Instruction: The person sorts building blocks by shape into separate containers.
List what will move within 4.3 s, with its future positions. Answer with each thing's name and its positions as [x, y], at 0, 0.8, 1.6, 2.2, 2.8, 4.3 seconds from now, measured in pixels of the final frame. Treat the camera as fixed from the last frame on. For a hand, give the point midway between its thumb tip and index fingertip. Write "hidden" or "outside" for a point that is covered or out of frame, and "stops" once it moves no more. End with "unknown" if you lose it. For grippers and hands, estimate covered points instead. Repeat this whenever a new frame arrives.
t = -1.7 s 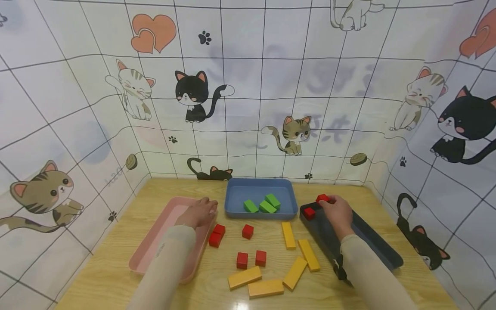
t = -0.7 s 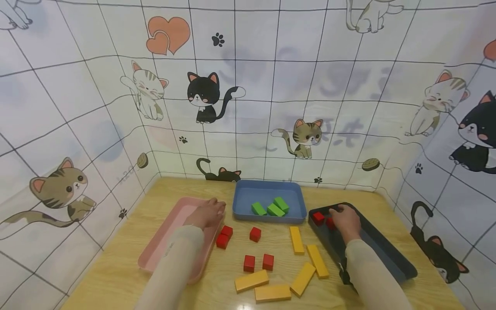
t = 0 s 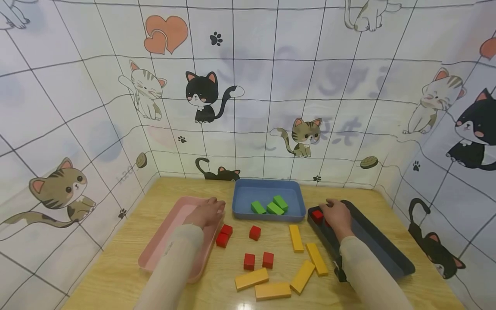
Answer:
red cube block: [267, 260] [267, 260] [267, 260] [267, 260] [267, 260] [270, 250]
right hand: [328, 203] [307, 198] [282, 226] [274, 249] [270, 260] [275, 250]

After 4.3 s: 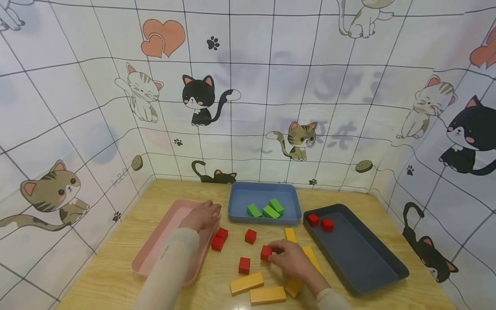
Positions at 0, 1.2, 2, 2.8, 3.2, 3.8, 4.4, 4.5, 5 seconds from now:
red cube block: [266, 253] [310, 219] [322, 234] stops
right hand: [270, 253] [317, 219] [333, 227] [327, 225] [315, 222] [302, 224] [280, 230] [275, 232] [253, 252]

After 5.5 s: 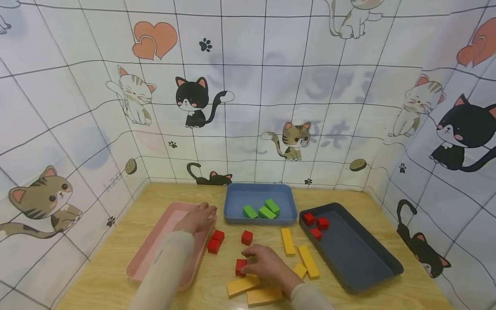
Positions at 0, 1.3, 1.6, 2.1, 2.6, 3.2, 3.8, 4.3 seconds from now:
red cube block: [241, 267] [253, 252] [263, 239] [284, 223] [314, 215] [335, 226] [334, 230] [328, 237]
right hand: [244, 262] [255, 251] [267, 238] [289, 222] [320, 215] [341, 226] stops

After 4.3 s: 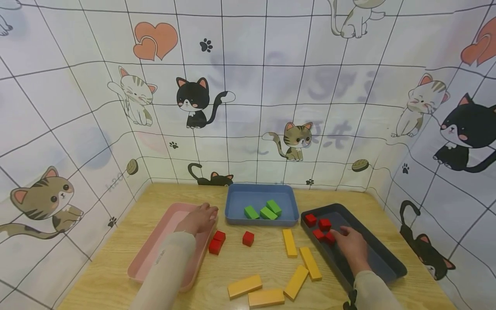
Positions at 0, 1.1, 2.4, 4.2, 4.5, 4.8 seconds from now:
right hand: [341, 230] [327, 222] [291, 221] [251, 238] stops

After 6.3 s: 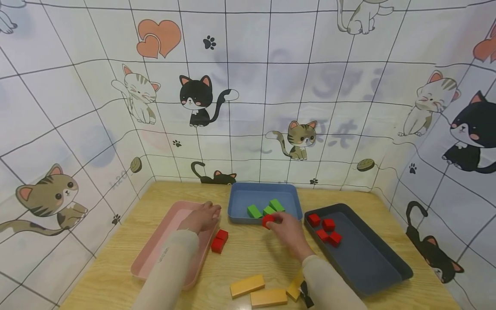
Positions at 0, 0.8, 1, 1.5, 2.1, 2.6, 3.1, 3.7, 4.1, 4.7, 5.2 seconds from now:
red cube block: [268, 221] [298, 213] [308, 213] [337, 217] [348, 233] stops
right hand: [271, 220] [302, 212] [313, 212] [343, 217] [355, 224] [336, 217] [298, 211] [259, 220] [246, 224] [231, 231] [226, 233]

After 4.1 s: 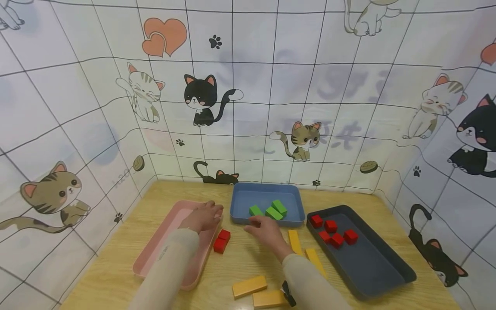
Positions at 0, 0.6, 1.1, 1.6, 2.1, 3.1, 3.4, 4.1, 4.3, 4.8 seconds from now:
red cube block: [224, 235] [224, 235] [224, 235] [224, 235] [227, 233] [247, 221] [254, 216] [281, 202] [291, 201] [315, 202]
right hand: [249, 224] [234, 231] [228, 233] [230, 232] [231, 233] [251, 222] [258, 216] [285, 200] [296, 200] [321, 201]

